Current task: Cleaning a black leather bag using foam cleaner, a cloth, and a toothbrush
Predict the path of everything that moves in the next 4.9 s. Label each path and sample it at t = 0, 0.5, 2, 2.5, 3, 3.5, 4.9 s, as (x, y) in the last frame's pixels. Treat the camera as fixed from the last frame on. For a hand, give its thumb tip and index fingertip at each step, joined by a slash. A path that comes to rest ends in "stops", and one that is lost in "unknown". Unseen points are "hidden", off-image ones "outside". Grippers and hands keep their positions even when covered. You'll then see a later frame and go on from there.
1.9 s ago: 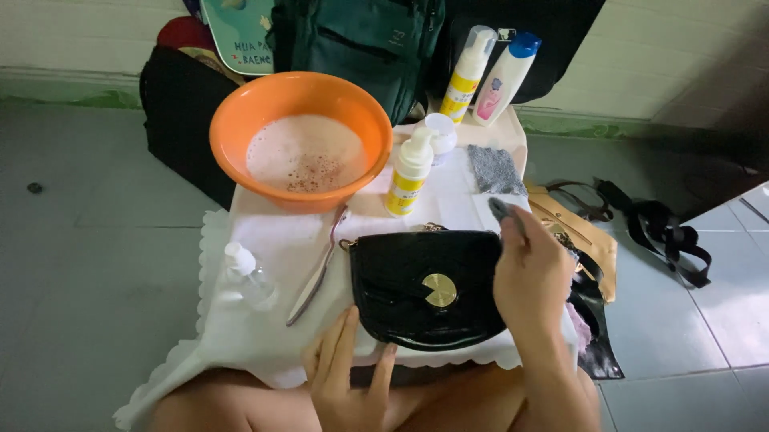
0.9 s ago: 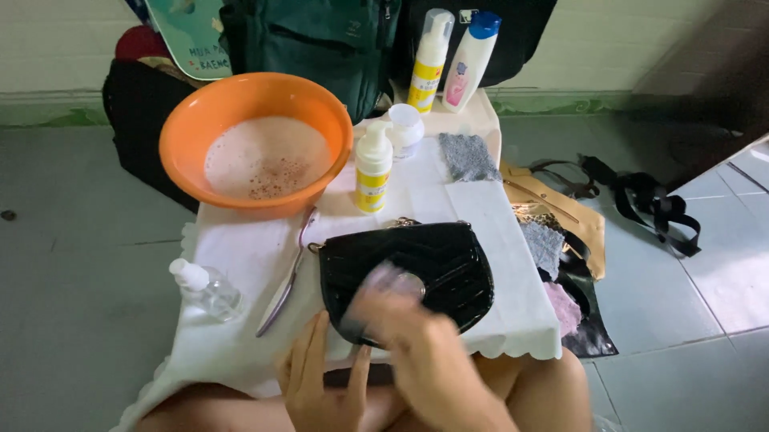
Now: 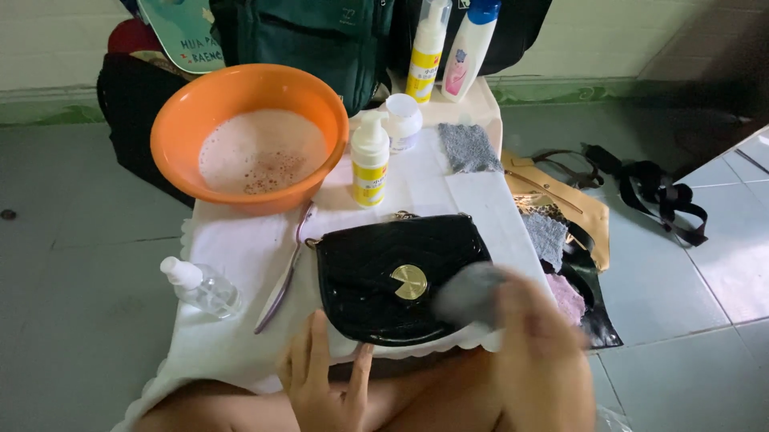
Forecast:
gray cleaning cloth: (469, 296) (393, 326) (379, 242) (374, 268) (438, 272) (347, 391) (380, 320)
left hand: (370, 350)/(326, 317) (364, 362)/(337, 317) (367, 351)/(337, 318) (366, 351)/(334, 319) (367, 352)/(335, 320) (369, 370)/(340, 321) (370, 354)/(332, 324)
right hand: (496, 302)/(487, 277) (370, 370)/(361, 345) (395, 254)/(380, 235) (399, 292)/(376, 277) (473, 291)/(446, 281) (379, 399)/(359, 374) (408, 309)/(380, 296)

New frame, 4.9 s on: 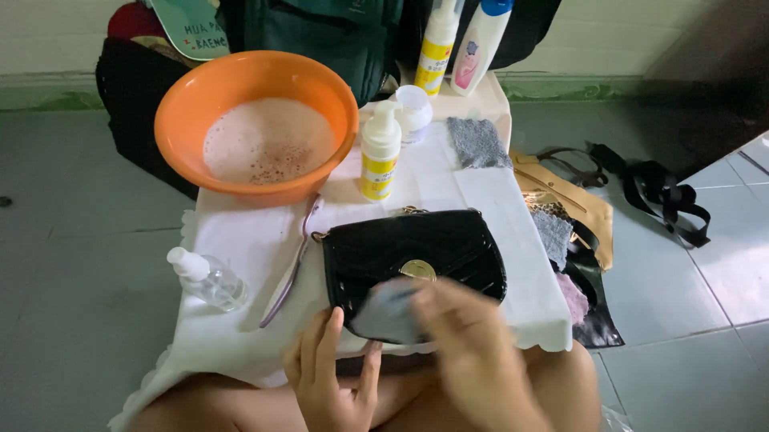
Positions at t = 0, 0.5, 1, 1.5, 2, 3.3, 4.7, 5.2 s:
black leather handbag with gold clasp: (413, 269) (413, 270) (405, 275) (420, 272) (427, 271) (419, 270) (420, 273) (430, 272)
gray cleaning cloth: (390, 312) (338, 289) (455, 276) (514, 250) (518, 254) (516, 255) (513, 262) (521, 259)
left hand: (376, 346)/(339, 316) (372, 356)/(337, 324) (377, 355)/(336, 317) (420, 304)/(429, 266) (413, 257)/(419, 244) (421, 290)/(425, 287) (429, 297)/(435, 289) (458, 352)/(451, 291)
right hand: (420, 302)/(390, 288) (352, 318)/(325, 298) (494, 265)/(470, 253) (535, 235)/(534, 224) (540, 241)/(537, 230) (537, 242)/(536, 232) (537, 248)/(534, 238) (542, 245)/(539, 237)

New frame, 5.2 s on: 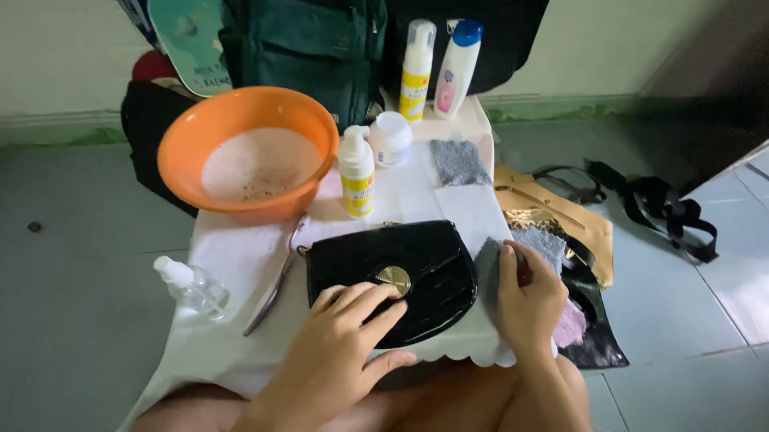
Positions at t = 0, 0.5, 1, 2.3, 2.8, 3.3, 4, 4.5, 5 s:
white and yellow foam pump bottle: (357, 176) (357, 176) (381, 175) (277, 262) (255, 201) (285, 241) (296, 245) (285, 243) (301, 247)
left hand: (413, 354)/(407, 296) (361, 200)/(313, 150) (393, 184)/(404, 132) (289, 260)/(230, 186) (297, 201)/(269, 169) (322, 222)/(314, 206) (307, 236)/(266, 209) (295, 225)/(221, 156) (288, 225)/(218, 192)

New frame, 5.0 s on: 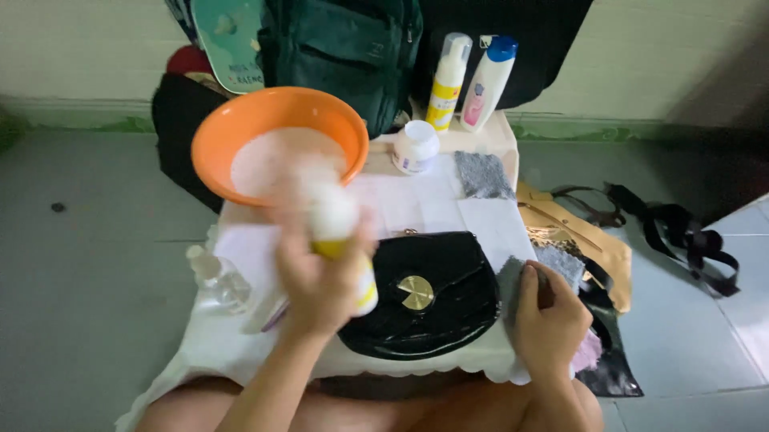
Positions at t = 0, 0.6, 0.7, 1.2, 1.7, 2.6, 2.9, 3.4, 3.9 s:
white and yellow foam pump bottle: (340, 242) (231, 258) (334, 239) (333, 295) (320, 284) (335, 296) (350, 286) (378, 262) (401, 250)
left hand: (334, 220)/(272, 182) (256, 220)/(200, 200) (302, 206)/(273, 186) (355, 286)/(311, 198) (334, 296)/(337, 239) (350, 307)/(356, 257) (358, 304)/(376, 245) (381, 287)/(415, 222) (402, 273)/(437, 220)

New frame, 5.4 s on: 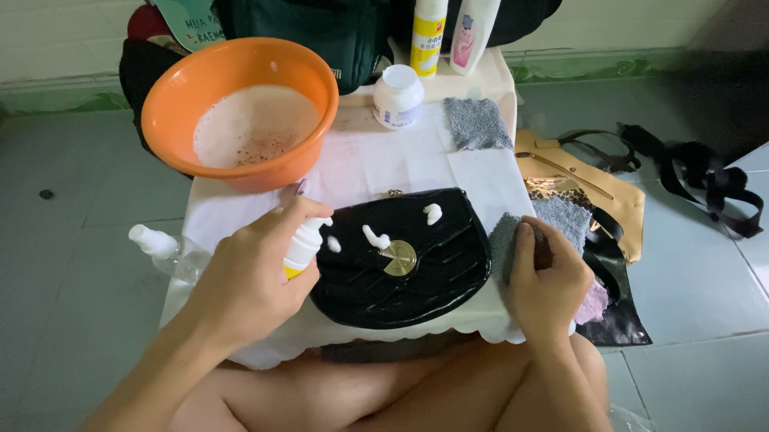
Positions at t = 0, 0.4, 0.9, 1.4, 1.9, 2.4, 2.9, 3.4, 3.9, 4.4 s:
white and yellow foam pump bottle: (300, 250) (310, 273) (308, 316) (405, 279) (435, 265) (420, 273) (378, 288) (358, 149) (372, 125) (361, 132)
purple and white toothbrush: (300, 188) (300, 188) (300, 188) (300, 188) (300, 188) (300, 188) (300, 188) (300, 188) (282, 222) (269, 247)
left hand: (304, 272)/(325, 217) (324, 286)/(344, 224) (317, 330)/(349, 269) (405, 299)/(445, 252) (437, 280)/(490, 232) (421, 291)/(473, 238) (397, 305)/(436, 223) (417, 138)/(393, 57) (405, 130)/(378, 51) (261, 298)/(253, 263)

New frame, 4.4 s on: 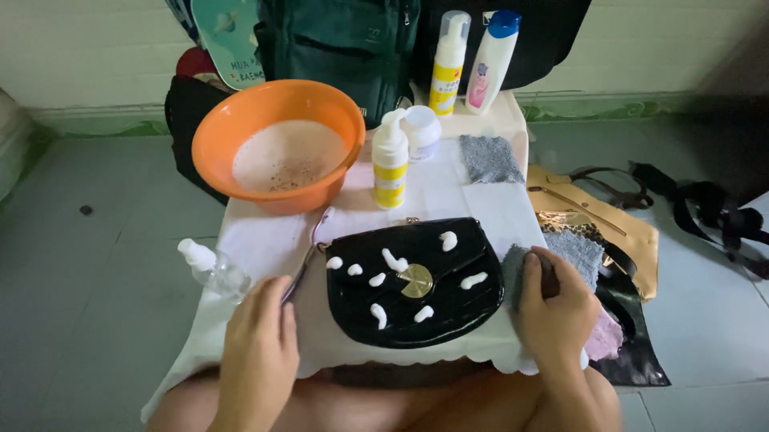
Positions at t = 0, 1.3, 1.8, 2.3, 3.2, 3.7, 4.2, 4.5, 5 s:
purple and white toothbrush: (303, 266) (293, 313) (299, 311) (306, 310) (290, 296) (298, 318) (302, 303) (331, 315) (320, 287)
left hand: (294, 314)/(289, 280) (277, 358)/(281, 329) (278, 342)/(290, 313) (283, 333)/(293, 303) (283, 328)/(297, 302) (275, 348)/(290, 318) (293, 339)/(303, 308) (301, 335)/(311, 307) (311, 316)/(326, 289)
right hand: (533, 264)/(535, 255) (493, 243)/(485, 238) (486, 248)/(484, 237) stops

